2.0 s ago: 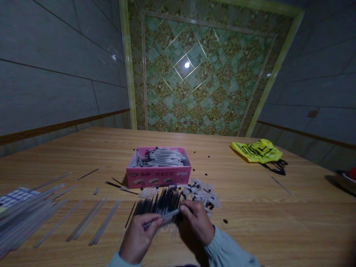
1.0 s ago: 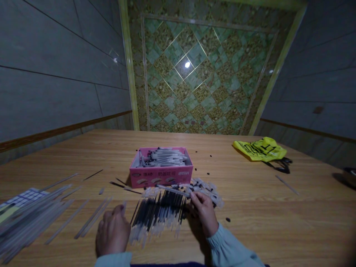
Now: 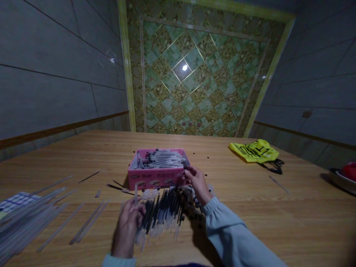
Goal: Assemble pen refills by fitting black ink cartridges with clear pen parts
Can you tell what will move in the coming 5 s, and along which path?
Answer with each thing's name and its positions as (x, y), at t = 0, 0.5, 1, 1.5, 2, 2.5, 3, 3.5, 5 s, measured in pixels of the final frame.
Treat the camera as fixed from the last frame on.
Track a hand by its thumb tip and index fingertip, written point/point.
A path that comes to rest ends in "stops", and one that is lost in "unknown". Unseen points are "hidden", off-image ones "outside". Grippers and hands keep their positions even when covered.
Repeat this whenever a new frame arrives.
clear pen barrel: (138, 209) (148, 207) (148, 209) (146, 208) (148, 209) (149, 209) (149, 207) (150, 206) (151, 210)
right hand: (184, 171)/(183, 168) (181, 232)/(175, 233) (178, 234)/(174, 236) (177, 236)/(174, 239) (193, 223)/(191, 223) (189, 228)/(187, 229) (190, 201)/(186, 197) (201, 202)/(199, 201) (182, 208)/(178, 208)

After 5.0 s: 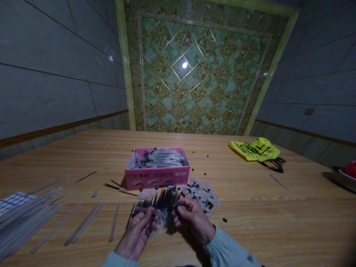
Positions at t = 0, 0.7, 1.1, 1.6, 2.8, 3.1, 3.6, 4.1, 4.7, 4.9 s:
clear pen barrel: (147, 211) (148, 212) (149, 214) (150, 214) (151, 214) (151, 213) (148, 209) (163, 211) (170, 211) (168, 214)
left hand: (153, 213)/(153, 210) (155, 213)/(155, 211) (160, 213)/(155, 212) (159, 211)/(157, 212) (160, 211)/(157, 214) (160, 210)/(156, 213) (153, 208)/(154, 202) (160, 213)/(161, 214) (164, 216)/(164, 225) (163, 216)/(163, 229)
right hand: (179, 208)/(176, 208) (173, 221)/(172, 217) (173, 218)/(173, 217) (171, 214)/(173, 219) (171, 216)/(174, 221) (172, 213)/(173, 226) (199, 202)/(196, 202) (185, 200)/(182, 197) (183, 203)/(179, 201) (180, 209)/(177, 205)

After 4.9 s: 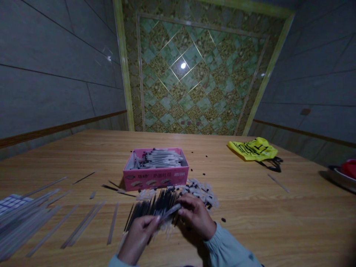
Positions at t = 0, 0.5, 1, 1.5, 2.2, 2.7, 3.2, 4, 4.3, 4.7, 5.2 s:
clear pen barrel: (167, 214) (168, 218) (166, 219) (175, 189) (164, 159) hidden hidden hidden hidden hidden hidden
clear pen barrel: (113, 223) (113, 223) (113, 223) (115, 211) (126, 203) (137, 209) (139, 209) (138, 209) (138, 209) (137, 209) (140, 210)
black ink refill: hidden hidden hidden hidden hidden hidden hidden hidden hidden (163, 220) (156, 224)
left hand: (162, 217)/(162, 230) (163, 221)/(163, 235) (161, 222)/(165, 227) (115, 220)/(114, 208) (132, 206)/(133, 202) (144, 205)/(144, 205) (145, 206)/(145, 205) (142, 210)/(143, 205) (141, 210)/(143, 205) (138, 211)/(140, 205) (140, 211)/(141, 207)
right hand: (179, 210)/(176, 205) (179, 211)/(176, 216) (178, 205)/(184, 218) (193, 189)/(191, 196) (174, 153)/(175, 154) (174, 214)/(169, 215) (168, 220)/(168, 221) (167, 227)/(165, 227) (168, 228)/(168, 227) (168, 228)/(163, 225) (173, 238)/(165, 239)

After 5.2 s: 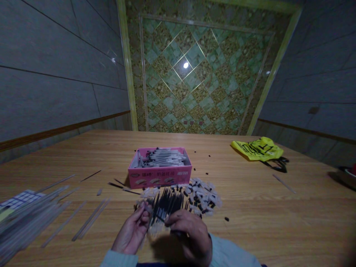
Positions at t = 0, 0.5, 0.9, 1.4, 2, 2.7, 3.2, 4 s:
clear pen barrel: (145, 207) (144, 204) (147, 204) (147, 205) (150, 208) (152, 210) stops
left hand: (145, 208)/(146, 204) (144, 207)/(146, 204) (144, 207)/(146, 204) (149, 207)/(148, 205) (157, 207)/(154, 211) stops
right hand: (177, 234)/(170, 234) (183, 198)/(181, 192) (194, 214)/(193, 210) (177, 204)/(178, 205) (171, 216)/(172, 211) (173, 216)/(171, 214) (170, 211)/(172, 216) (172, 208)/(171, 224)

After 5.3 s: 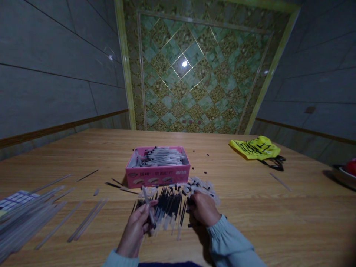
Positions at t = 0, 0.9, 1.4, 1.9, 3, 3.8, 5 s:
clear pen barrel: (149, 207) (161, 206) (168, 207) (169, 211) (168, 216) (161, 206) (164, 159)
clear pen barrel: (91, 220) (91, 220) (91, 220) (91, 220) (91, 220) (99, 209) (130, 210)
left hand: (153, 204)/(155, 202) (159, 207)/(161, 207) (161, 210)/(162, 219) unknown
right hand: (193, 205)/(192, 206) (181, 197)/(180, 190) (184, 195)/(184, 194) (177, 206)/(176, 205) (177, 205)/(189, 214) (179, 197)/(186, 212) (172, 161)/(172, 157)

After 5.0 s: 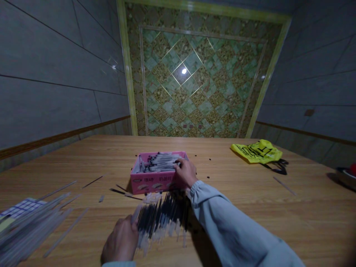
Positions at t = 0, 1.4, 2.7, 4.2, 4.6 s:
clear pen barrel: (136, 216) (148, 212) (148, 216) (154, 220) (147, 210)
left hand: (134, 220)/(135, 222) (152, 210)/(148, 210) (151, 214)/(148, 211) (158, 218)/(155, 218) (144, 216)/(145, 208)
right hand: (175, 166)/(175, 162) (190, 228)/(183, 227) (183, 234)/(182, 235) (179, 231)/(174, 227) (203, 227)/(198, 225)

